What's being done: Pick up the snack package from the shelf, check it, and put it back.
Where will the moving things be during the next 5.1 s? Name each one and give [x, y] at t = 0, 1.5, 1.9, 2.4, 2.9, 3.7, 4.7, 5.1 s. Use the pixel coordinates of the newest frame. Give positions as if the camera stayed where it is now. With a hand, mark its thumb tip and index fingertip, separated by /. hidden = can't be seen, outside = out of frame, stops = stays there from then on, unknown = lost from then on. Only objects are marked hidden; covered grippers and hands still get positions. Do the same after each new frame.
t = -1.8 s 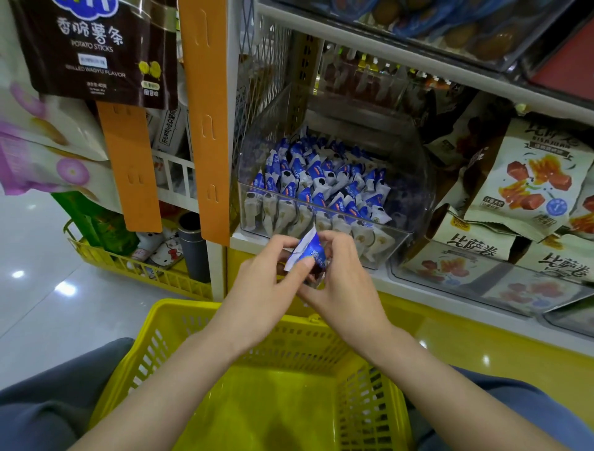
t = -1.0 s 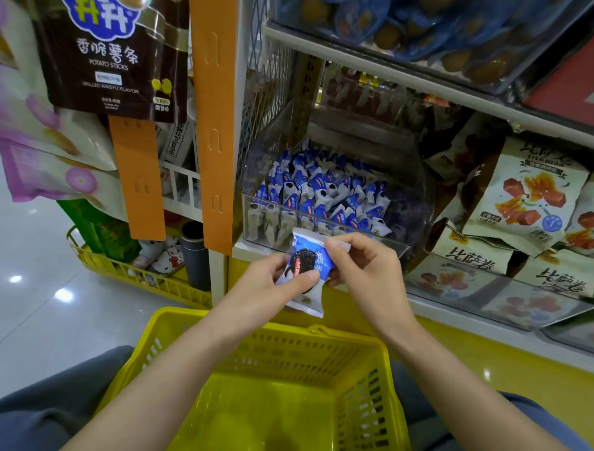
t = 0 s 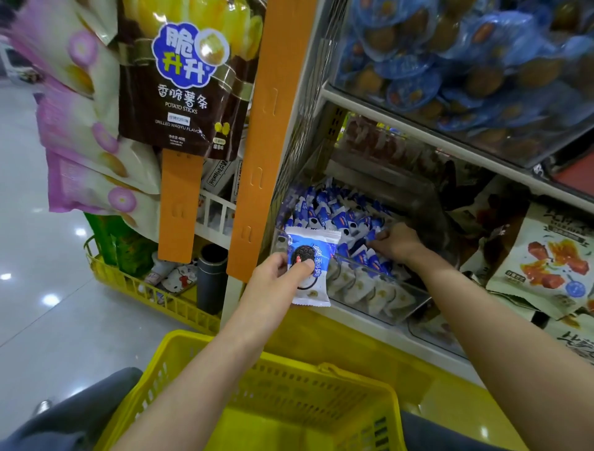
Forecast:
blue and white cookie packet: [308, 265] [301, 276] [305, 274] [303, 275] [309, 278] [320, 327] [314, 303] [328, 334]
blue and white cookie packet: hidden [381, 208] [366, 235] [363, 242] hidden hidden hidden hidden
left hand: [311, 258]/[314, 259] [313, 263]/[313, 258] [317, 264]/[320, 258] [318, 267]/[316, 263] [323, 271]/[320, 263] [327, 292]/[327, 297] [305, 275]/[306, 293] [327, 296]/[325, 315]
right hand: [366, 240]/[378, 251] [381, 207]/[386, 211] [368, 240]/[377, 246] [363, 243]/[370, 247] [350, 233]/[359, 241] [328, 301]/[321, 300] [321, 330]/[326, 302] [331, 306]/[333, 313]

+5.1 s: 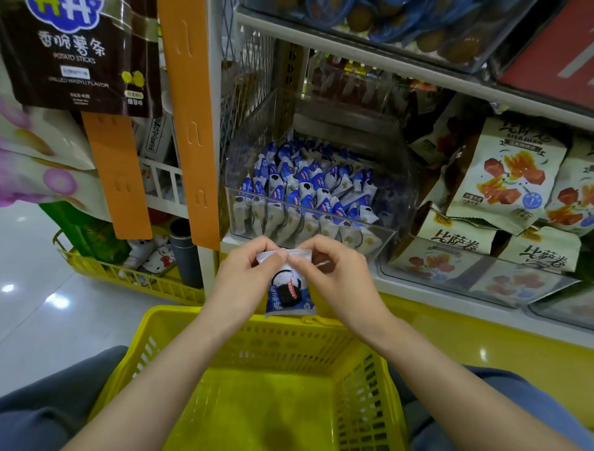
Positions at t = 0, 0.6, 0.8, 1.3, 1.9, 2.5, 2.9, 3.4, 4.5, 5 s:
blue and white cookie packet: [288, 283] [279, 239] [272, 237] [293, 251] [286, 265] [289, 266] [292, 276] [281, 246] [336, 177] [336, 176]
left hand: [284, 247]/[284, 265] [267, 224]/[291, 237] [268, 230]/[277, 227] [302, 254]/[290, 230] [271, 245]/[277, 234] [276, 238]/[284, 255] [277, 238]/[291, 256] [287, 246]/[278, 228] [292, 200]/[287, 207] [290, 197]/[289, 204]
right hand: [288, 255]/[290, 262] [295, 258]/[293, 254] [288, 259]/[282, 254] [295, 247]/[294, 252] [279, 266]/[278, 244] [282, 255]/[293, 237] [294, 247]/[289, 240] [291, 261]/[288, 247] [335, 176]/[345, 166] [335, 179]/[342, 168]

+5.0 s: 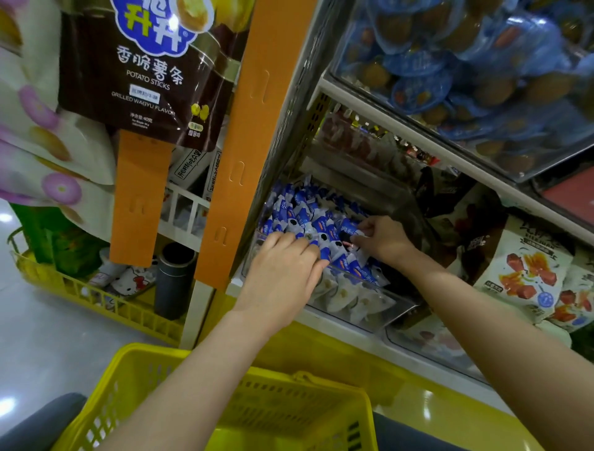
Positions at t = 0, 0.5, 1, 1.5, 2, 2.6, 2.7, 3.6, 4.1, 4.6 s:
blue and white cookie packet: hidden hidden [371, 242] [374, 240] [331, 293] [300, 352] [300, 352] [313, 369] [341, 312] [324, 312]
left hand: [326, 256]/[314, 258] [324, 256]/[313, 259] [326, 255]/[317, 255] [324, 253]/[323, 249] [340, 302]/[337, 281] [302, 308]/[308, 326] [305, 308]/[311, 322] [313, 325]/[316, 338] [300, 297]/[317, 321] [320, 305]/[331, 295]
right hand: [351, 234]/[358, 224] [369, 225]/[365, 227] [359, 249]/[361, 245] [380, 218]/[374, 217] [355, 273]/[347, 263] [316, 323]/[316, 326] [318, 322]/[317, 323] [319, 326]/[323, 335] [363, 306]/[364, 305] [338, 314]/[328, 303]

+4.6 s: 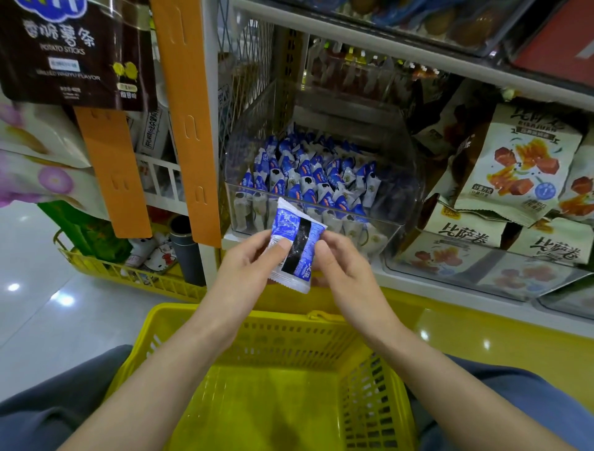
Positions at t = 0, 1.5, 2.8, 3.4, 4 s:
blue and white cookie packet: [296, 245] [289, 263] [352, 170] [352, 178] hidden
left hand: [288, 238]/[301, 227] [281, 245]/[287, 239] [283, 190]/[283, 196] [281, 191]/[283, 194] [281, 189]/[286, 191]
right hand: [310, 244]/[301, 236] [278, 286]/[295, 245] [357, 175]/[365, 165] [350, 183]/[356, 182] [333, 183]/[333, 185]

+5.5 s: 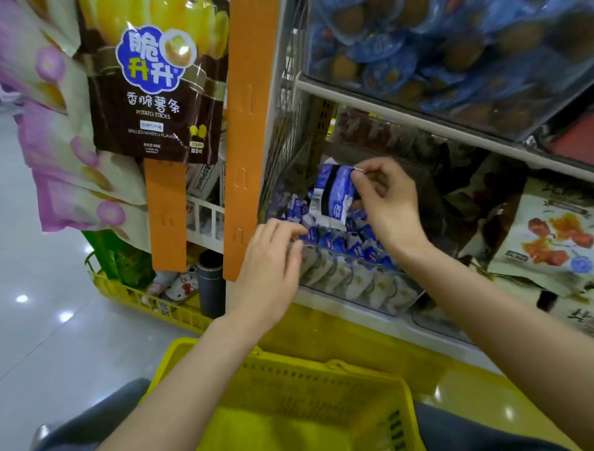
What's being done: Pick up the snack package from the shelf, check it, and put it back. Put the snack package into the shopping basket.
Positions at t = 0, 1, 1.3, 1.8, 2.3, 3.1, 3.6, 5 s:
blue and white cookie packet: [332, 194] [302, 348] [303, 353] [317, 313] [313, 329] [312, 343] [326, 343] outside
left hand: [300, 238]/[307, 231] [302, 316]/[308, 319] [303, 315]/[313, 322] [297, 312]/[299, 314] [290, 293]/[296, 313] [310, 306]/[308, 322] [314, 310]/[322, 318] outside
right hand: [353, 169]/[353, 168] [315, 327]/[308, 326] [315, 325]/[311, 331] [334, 324]/[326, 320] [330, 317]/[325, 298] [333, 316]/[309, 324] [339, 328]/[335, 327] [414, 405]/[407, 389]

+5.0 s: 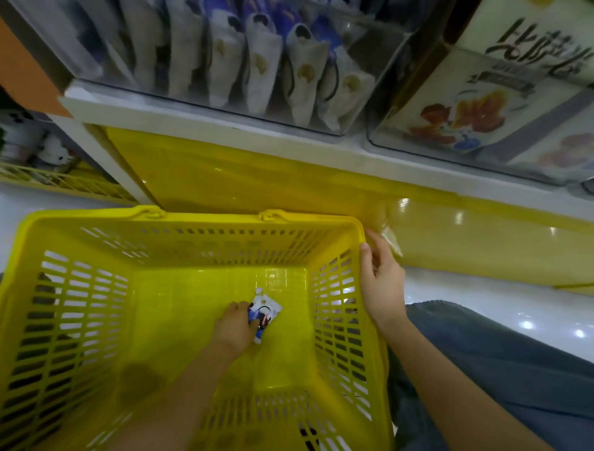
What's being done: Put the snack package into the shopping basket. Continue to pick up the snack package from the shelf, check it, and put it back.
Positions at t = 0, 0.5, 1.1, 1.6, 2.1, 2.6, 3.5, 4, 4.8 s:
blue and white cookie packet: hidden hidden hidden outside outside [231, 253] [219, 363] [249, 308] [201, 307]
left hand: [253, 317]/[248, 306] [272, 220]/[276, 194] outside outside outside [211, 239]/[242, 235] [220, 308]/[211, 337] [257, 326]/[238, 294] [201, 276]/[187, 282]
right hand: [366, 244]/[360, 228] [338, 249]/[343, 222] outside outside outside [245, 258]/[238, 239] [220, 325]/[223, 336] [280, 273]/[277, 284] [203, 257]/[194, 266]

